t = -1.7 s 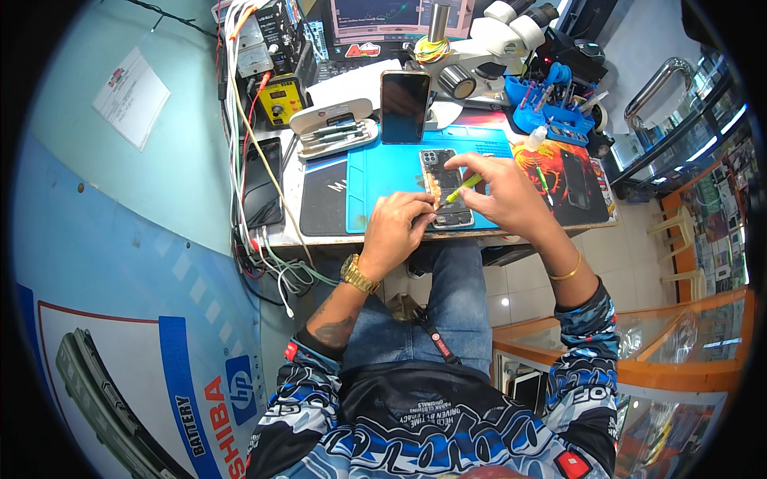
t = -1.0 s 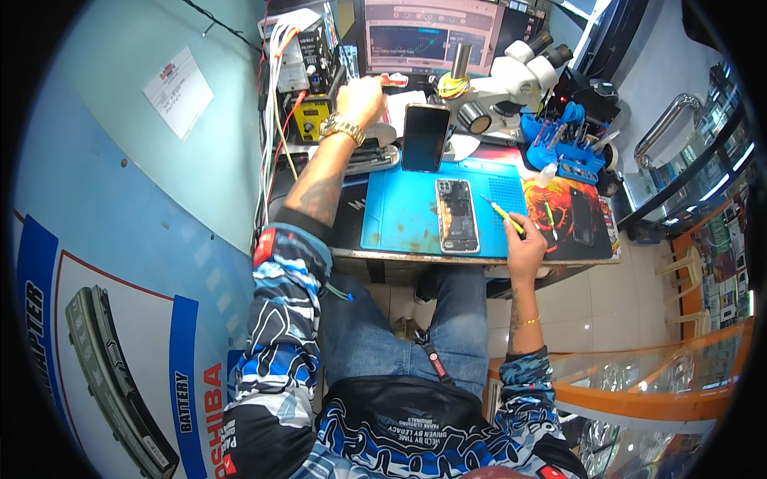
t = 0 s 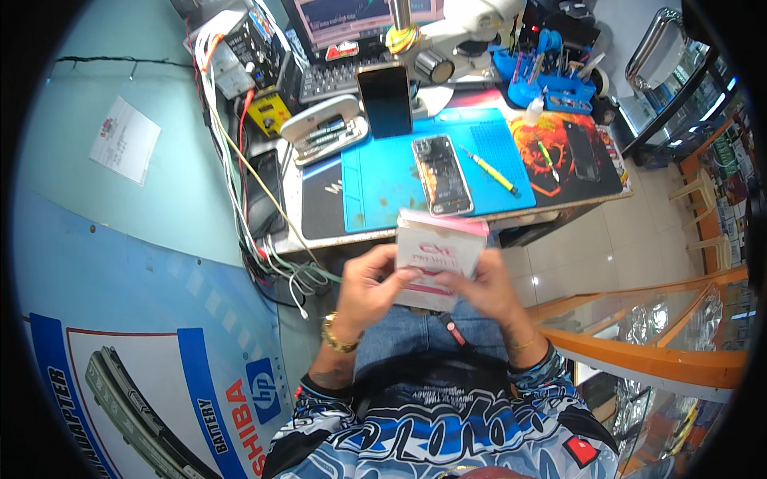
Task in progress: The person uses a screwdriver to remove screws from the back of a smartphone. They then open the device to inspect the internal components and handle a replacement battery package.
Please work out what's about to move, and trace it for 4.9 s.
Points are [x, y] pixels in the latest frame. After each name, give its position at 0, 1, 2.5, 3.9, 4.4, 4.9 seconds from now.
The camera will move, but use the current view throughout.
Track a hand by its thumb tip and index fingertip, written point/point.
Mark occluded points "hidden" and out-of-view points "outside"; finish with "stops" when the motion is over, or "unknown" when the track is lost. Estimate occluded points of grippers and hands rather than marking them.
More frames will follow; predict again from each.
white and pink CXC box: [436, 260] [438, 298] [352, 219] stops
bubble wrap sleeve: hidden hidden [464, 325] [482, 325] [478, 316] [471, 316]
left hand: [407, 267]/[408, 253] [422, 305]/[425, 291] [337, 207]/[323, 198] [370, 252]/[369, 256] [399, 286]/[396, 289] [397, 285]/[393, 287]
right hand: [444, 272]/[446, 243] [470, 295]/[468, 285] [496, 296]/[498, 280] [511, 332]/[520, 315] [497, 335]/[499, 329] [501, 329]/[500, 320]

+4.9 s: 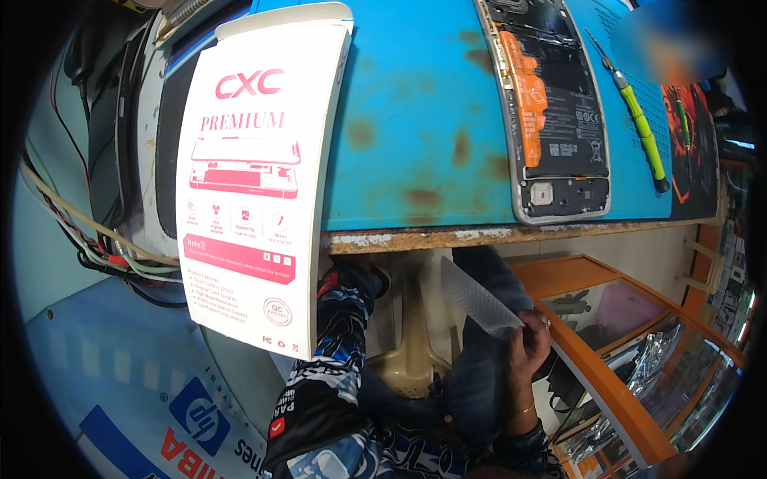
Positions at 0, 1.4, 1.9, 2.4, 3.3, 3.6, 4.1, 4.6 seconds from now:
bubble wrap sleeve: [479, 298] [487, 271] [526, 427] [460, 432] [472, 443] [468, 443] [457, 443] [452, 444]
phone screen panel with flex cable: hidden hidden [393, 354] [388, 382] [404, 415] [403, 411] [389, 408] [390, 425]
left hand: [373, 208]/[369, 210] [360, 202]/[356, 200] [340, 338]/[346, 328] [342, 378]/[347, 369] [382, 401]/[386, 394] [376, 398]/[379, 391] [353, 399]/[356, 391] [370, 406]/[371, 399]
right hand: [517, 326]/[520, 316] [526, 299]/[530, 289] [539, 389]/[536, 375] [454, 412]/[456, 399] [462, 431]/[463, 412] [463, 427]/[464, 413] [456, 426]/[460, 414] [421, 436]/[431, 414]

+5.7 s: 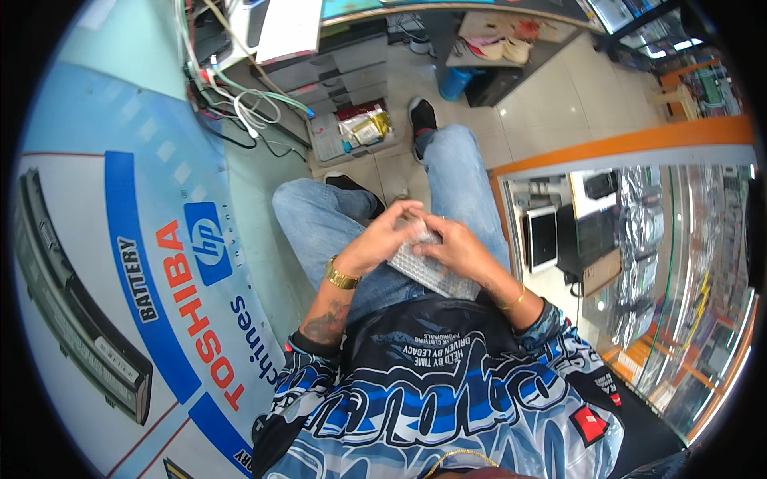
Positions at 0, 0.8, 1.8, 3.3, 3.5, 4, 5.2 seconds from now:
bubble wrap sleeve: [431, 263] [419, 214] [459, 173] outside outside outside [239, 34]
phone screen panel with flex cable: [419, 256] [419, 214] [459, 173] hidden hidden hidden hidden
black smartphone: [210, 32] [210, 32] [219, 11] outside outside outside [221, 16]
left hand: [417, 225]/[426, 212] [403, 184]/[405, 163] [240, 26]/[208, 27] [246, 5]/[227, 3] [245, 10]/[230, 10] [226, 14]/[230, 5] [215, 35]/[205, 32]
right hand: [417, 258]/[416, 216] [428, 203]/[425, 192] [478, 156]/[467, 145] outside outside outside outside

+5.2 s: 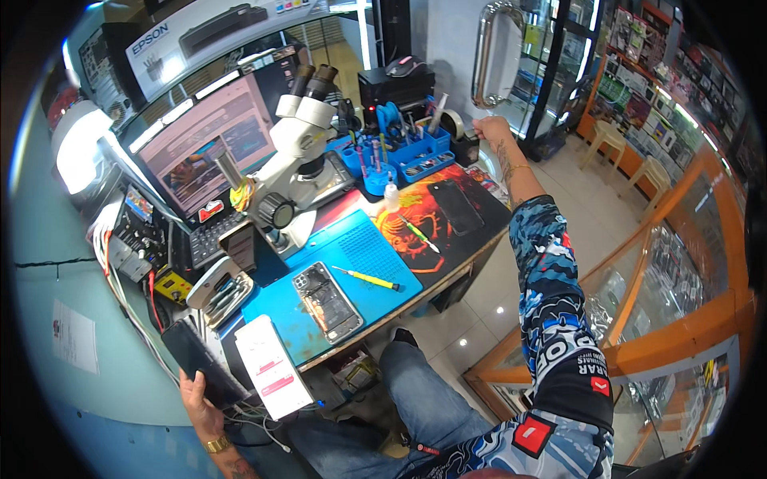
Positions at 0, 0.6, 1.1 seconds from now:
left hand: [202, 369]/[189, 348] [200, 366]/[192, 348] [219, 362]/[208, 347]
right hand: [479, 121]/[483, 127] [488, 141]/[493, 144] [223, 383]/[230, 371]

